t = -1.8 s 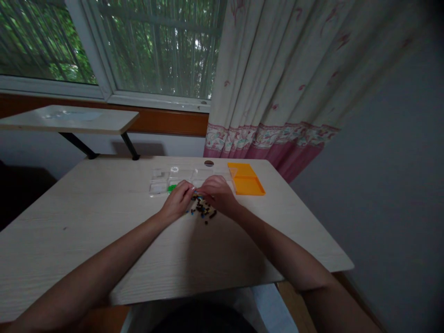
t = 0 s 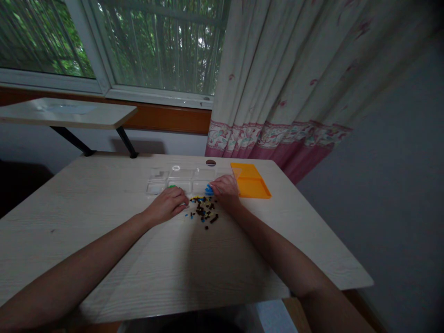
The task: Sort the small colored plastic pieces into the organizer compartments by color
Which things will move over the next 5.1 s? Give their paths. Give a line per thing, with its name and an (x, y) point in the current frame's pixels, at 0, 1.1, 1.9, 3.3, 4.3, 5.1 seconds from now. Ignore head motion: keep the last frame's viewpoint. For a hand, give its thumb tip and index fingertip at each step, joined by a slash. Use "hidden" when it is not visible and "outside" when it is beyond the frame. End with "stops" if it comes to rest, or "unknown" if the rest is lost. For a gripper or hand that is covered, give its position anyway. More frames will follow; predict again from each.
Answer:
small blue plastic piece: (187, 204) (191, 201) (192, 201) (208, 187) hidden hidden
left hand: (188, 207)/(188, 205) (191, 203)/(190, 203) (191, 203)/(192, 204) (188, 206)/(185, 201) (188, 203)/(184, 204) (191, 196)/(188, 201)
right hand: (211, 185)/(210, 185) (197, 206)/(189, 203) (197, 205)/(193, 203) (207, 188)/(208, 187) (209, 184)/(208, 184) (195, 205)/(192, 199)

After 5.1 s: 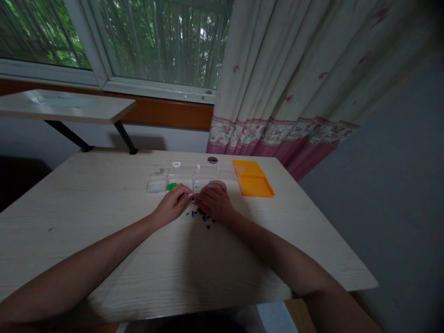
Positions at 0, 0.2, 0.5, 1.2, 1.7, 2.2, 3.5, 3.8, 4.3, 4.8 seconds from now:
small blue plastic piece: (192, 196) (193, 196) (193, 196) (198, 192) (209, 183) hidden hidden hidden hidden hidden
left hand: (192, 195)/(190, 199) (194, 195)/(191, 200) (194, 194)/(190, 200) (191, 194)/(193, 198) (191, 201)/(194, 198) (191, 202)/(194, 197) (191, 202)/(197, 191) (191, 202)/(197, 191) (189, 202)/(195, 194) (193, 203)/(195, 199)
right hand: (196, 203)/(193, 197) (196, 201)/(194, 197) (198, 201)/(195, 197) (202, 194)/(200, 193) (209, 183)/(209, 184) (208, 185)/(206, 180) (203, 181)/(200, 174) (205, 182)/(201, 177) (215, 193)/(208, 187) (213, 197)/(205, 192)

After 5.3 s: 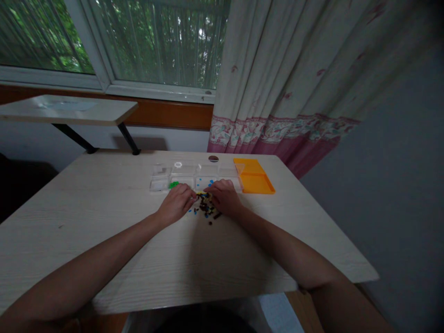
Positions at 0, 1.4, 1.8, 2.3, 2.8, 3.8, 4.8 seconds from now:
small light blue plastic piece: (190, 211) (190, 211) (190, 211) (190, 211) (190, 211) (191, 203) (192, 195)
left hand: (196, 199)/(195, 199) (195, 196)/(198, 194) (194, 195)/(197, 193) (194, 202)/(203, 194) (192, 203)/(193, 200) (193, 204)/(191, 205) (192, 194)/(190, 197)
right hand: (213, 196)/(205, 192) (215, 183)/(215, 183) (217, 182)/(213, 180) (209, 196)/(206, 193) (209, 198)/(208, 194) (210, 189)/(210, 189) (216, 181)/(214, 180)

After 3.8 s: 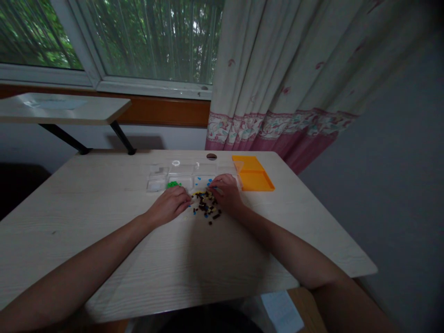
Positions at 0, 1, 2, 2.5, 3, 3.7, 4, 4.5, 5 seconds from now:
small light blue plastic piece: (189, 203) (191, 195) (195, 196) (207, 183) hidden hidden hidden hidden hidden
left hand: (191, 204)/(189, 204) (191, 194)/(188, 197) (196, 194)/(197, 190) (193, 191)/(195, 190) (193, 199)/(202, 190) (194, 201)/(201, 197) (193, 203)/(204, 197) (195, 203)/(201, 199) (193, 202)/(199, 200)
right hand: (209, 188)/(209, 187) (215, 180)/(213, 179) (199, 203)/(194, 200) (209, 185)/(208, 184) (213, 181)/(209, 175) (213, 183)/(208, 178) stops

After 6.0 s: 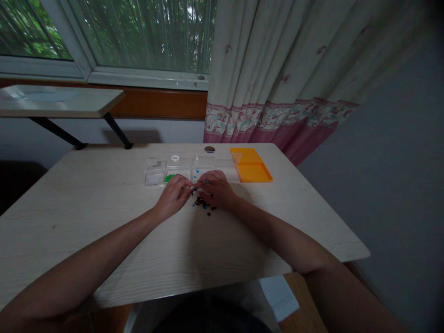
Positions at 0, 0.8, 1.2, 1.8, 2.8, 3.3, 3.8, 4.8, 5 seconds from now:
small blue plastic brick: (194, 205) (194, 205) (194, 205) (195, 205) (196, 193) (196, 187) (195, 189) hidden hidden
small blue plastic piece: (194, 186) (201, 179) (209, 171) hidden hidden hidden hidden hidden hidden
left hand: (193, 188)/(193, 188) (191, 185)/(193, 186) (191, 185)/(194, 188) (198, 209)/(189, 204) (196, 199)/(191, 201) (194, 189)/(191, 195) (194, 191)/(191, 197) (194, 198)/(196, 196) (195, 197)/(195, 197)
right hand: (200, 193)/(194, 186) (205, 181)/(202, 180) (211, 172)/(208, 171) (210, 173)/(207, 173) (210, 174)/(207, 174) (200, 193)/(194, 187) (199, 194)/(195, 191) (203, 183)/(202, 183) (203, 183)/(201, 183)

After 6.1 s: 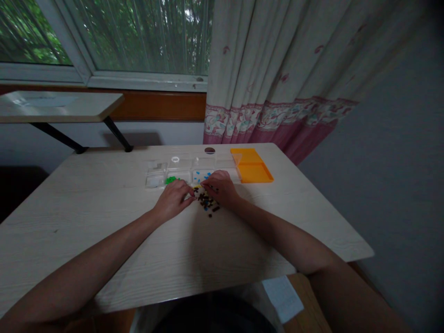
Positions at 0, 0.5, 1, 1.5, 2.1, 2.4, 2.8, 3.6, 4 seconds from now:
small blue plastic piece: hidden (195, 193) (196, 194) (195, 194) (205, 179) (210, 175) hidden hidden hidden
left hand: (195, 198)/(192, 196) (195, 195)/(192, 196) (195, 194)/(192, 197) (194, 194)/(192, 198) (192, 190)/(193, 193) (193, 191)/(194, 193) (199, 206)/(206, 200) (201, 211)/(201, 207) (197, 198)/(194, 199)
right hand: (203, 186)/(202, 186) (203, 188)/(201, 187) (199, 199)/(196, 196) (199, 199)/(195, 197) (207, 181)/(206, 181) (211, 174)/(211, 175) (210, 175)/(209, 177) (209, 176)/(209, 179) (205, 183)/(205, 184)

